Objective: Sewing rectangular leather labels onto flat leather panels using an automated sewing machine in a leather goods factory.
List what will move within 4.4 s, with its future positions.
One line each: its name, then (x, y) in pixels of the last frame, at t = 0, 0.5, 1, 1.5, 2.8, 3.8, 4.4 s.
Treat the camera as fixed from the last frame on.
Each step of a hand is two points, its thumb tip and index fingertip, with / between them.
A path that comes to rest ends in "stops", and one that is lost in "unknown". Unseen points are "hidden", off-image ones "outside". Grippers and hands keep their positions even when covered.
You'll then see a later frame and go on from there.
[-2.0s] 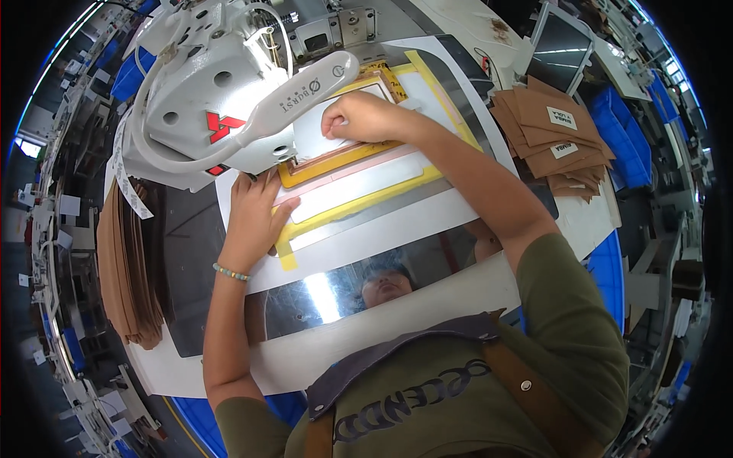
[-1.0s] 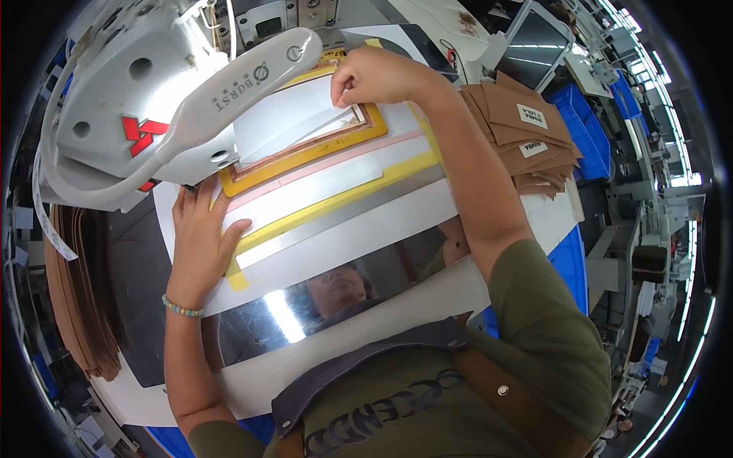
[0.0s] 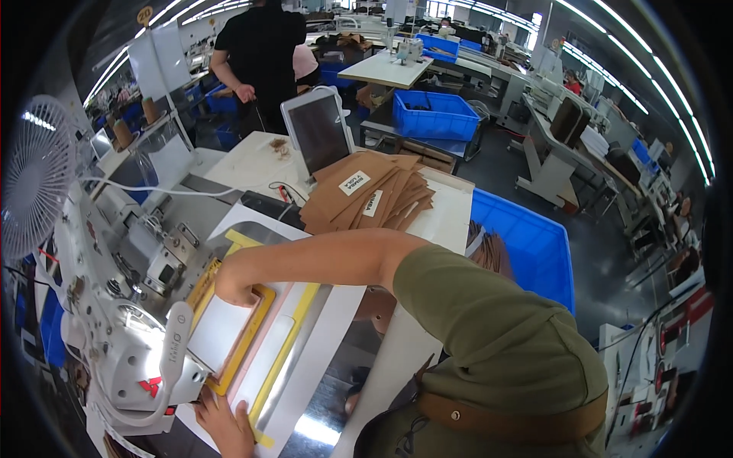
thin white translucent strip: (235, 335) (230, 328) (217, 345) (226, 338) hidden hidden hidden
left hand: (240, 406)/(213, 384) (236, 401)/(211, 380) (237, 400)/(213, 382) (225, 426)/(199, 407) unknown
right hand: (256, 298)/(252, 296) (255, 299)/(255, 296) (214, 350)/(216, 351) (230, 347)/(221, 353) (288, 289)/(280, 295) (240, 435)/(231, 437) (234, 416)/(232, 417)

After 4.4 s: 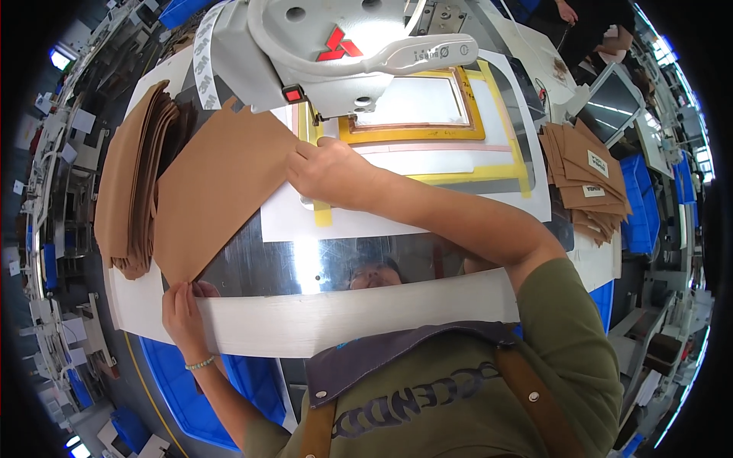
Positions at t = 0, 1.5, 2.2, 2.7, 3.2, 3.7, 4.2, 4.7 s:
large brown leather panel: (223, 185) (411, 106) (403, 105) stops
brown rectangular patch with white logo label: (591, 161) (591, 161) (591, 161) (591, 161) (591, 161) (584, 156) (455, 81) (396, 101)
left hand: (186, 292)/(185, 282) (300, 176)/(307, 143) (299, 178)/(304, 149) (301, 180)/(303, 148) (284, 178)/(293, 146) (297, 189)/(298, 155) (297, 160)/(302, 125) (319, 141)/(326, 114)
right hand: (311, 176)/(310, 175) (489, 167)/(497, 140) (491, 167)/(495, 139) (493, 166)/(495, 140) (538, 143)/(543, 124) (589, 158)/(595, 159) (468, 74)/(467, 72) (394, 100)/(392, 101)

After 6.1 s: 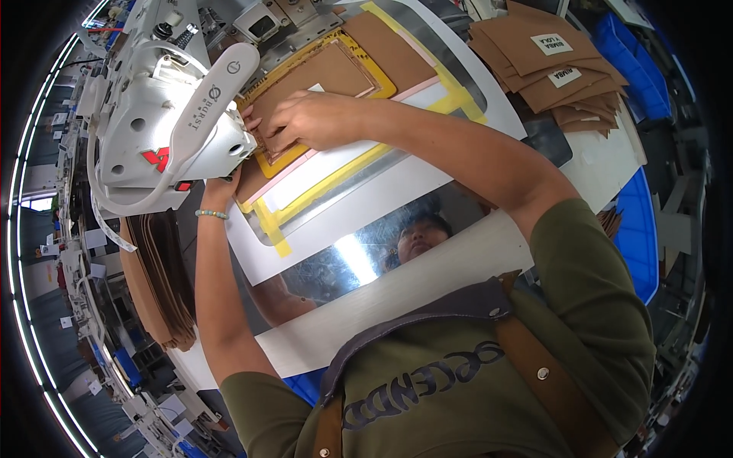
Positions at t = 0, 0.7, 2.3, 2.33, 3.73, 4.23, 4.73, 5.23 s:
brown rectangular patch with white logo label: (312, 97) (314, 92) (333, 132) (333, 134) (338, 141) (337, 134) (333, 149) (306, 156)
left hand: (252, 149)/(252, 128) (249, 137)/(244, 113) (240, 189)/(240, 174) (239, 193)/(240, 177) (313, 184)/(309, 151) (320, 178)/(312, 145) (322, 188)/(307, 155) (326, 182)/(316, 150)
right hand: (295, 142)/(277, 154) (292, 146)/(281, 153) (306, 148)/(290, 150) (305, 150)/(289, 152) (390, 110)/(371, 99) (389, 104)/(372, 91) (389, 122)/(370, 106) (357, 124)/(341, 113)

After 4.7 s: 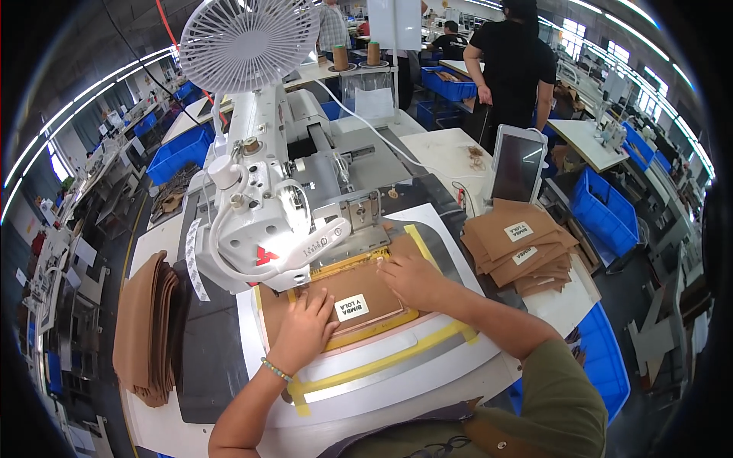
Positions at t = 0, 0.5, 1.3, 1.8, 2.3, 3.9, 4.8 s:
brown rectangular patch with white logo label: (349, 299) (329, 298) (292, 315) (280, 316) (279, 317) (276, 289) (270, 299)
left hand: (335, 324)/(331, 297) (340, 320)/(339, 295) (326, 316)/(326, 293) (300, 318)/(301, 301) (303, 339)/(311, 317) (299, 312)/(305, 297) (186, 386)/(172, 349)
right hand: (393, 287)/(382, 274) (371, 285)/(361, 274) (336, 299)/(328, 288) (359, 301)/(349, 290) (333, 316)/(314, 308) (353, 277)/(346, 273) (404, 244)/(389, 235)

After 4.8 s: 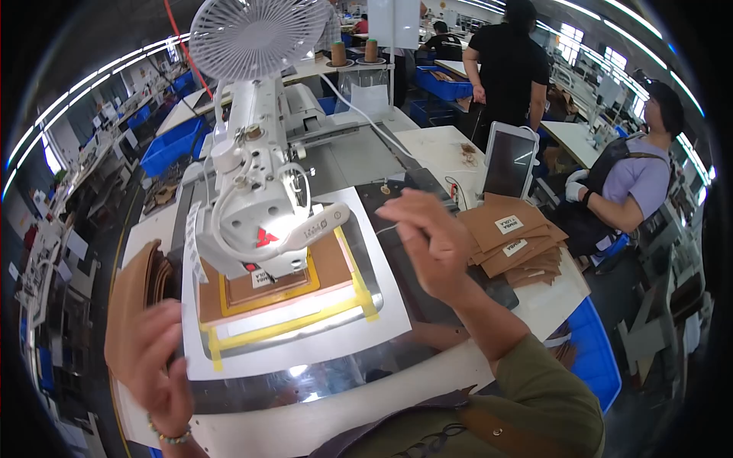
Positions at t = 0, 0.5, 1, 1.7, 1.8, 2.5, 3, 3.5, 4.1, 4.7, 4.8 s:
large brown leather panel: (275, 281) (275, 281) (275, 281) (329, 243) (333, 244) (319, 251) (212, 292) (145, 424) outside outside outside
brown rectangular patch with white logo label: (266, 275) (266, 275) (266, 275) (325, 242) (329, 242) (304, 253) (213, 291) (149, 423) outside outside outside
right hand: (400, 228)/(386, 219) (472, 263)/(458, 255) (371, 266)/(366, 264) (384, 256)/(380, 253) (386, 256)/(382, 252) (389, 257)/(385, 252) (390, 257)/(385, 252) (399, 245)/(391, 240) (397, 244)/(389, 239) (400, 248)/(394, 246) (401, 249)/(394, 246)

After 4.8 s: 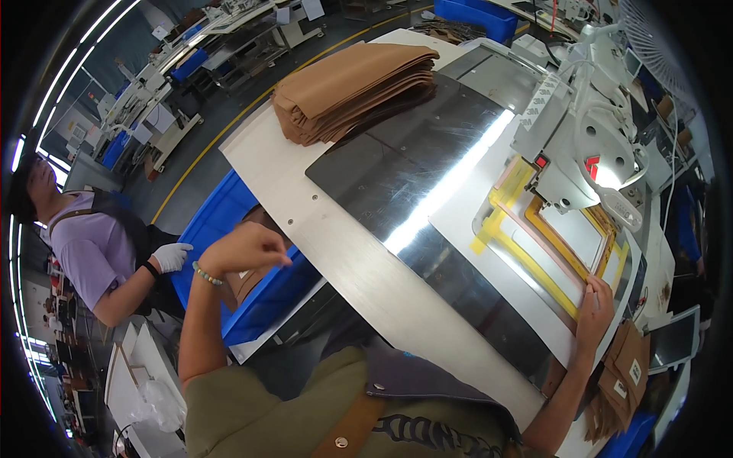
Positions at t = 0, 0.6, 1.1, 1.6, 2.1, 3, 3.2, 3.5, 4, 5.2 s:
thin white translucent strip: hidden (550, 265) (550, 265) (550, 265) (543, 259) (545, 265) (575, 259) (547, 267) (628, 274) (596, 254)
left hand: (284, 273)/(277, 270) (362, 323)/(366, 325) (515, 254)/(533, 239) (501, 248)/(510, 236) (505, 239)/(499, 234) (521, 246)/(519, 245) (521, 249)/(517, 245) (519, 257)/(520, 253) (504, 210)/(508, 203) (497, 229)/(513, 203)
right hand: (592, 287)/(590, 278) (596, 283)/(596, 272) (561, 316)/(579, 294) (530, 280)/(540, 274) (538, 269)/(544, 267) (540, 265)/(541, 262) (581, 258)/(580, 259) (531, 268)/(537, 258) (636, 255)/(634, 251) (602, 258)/(600, 259)

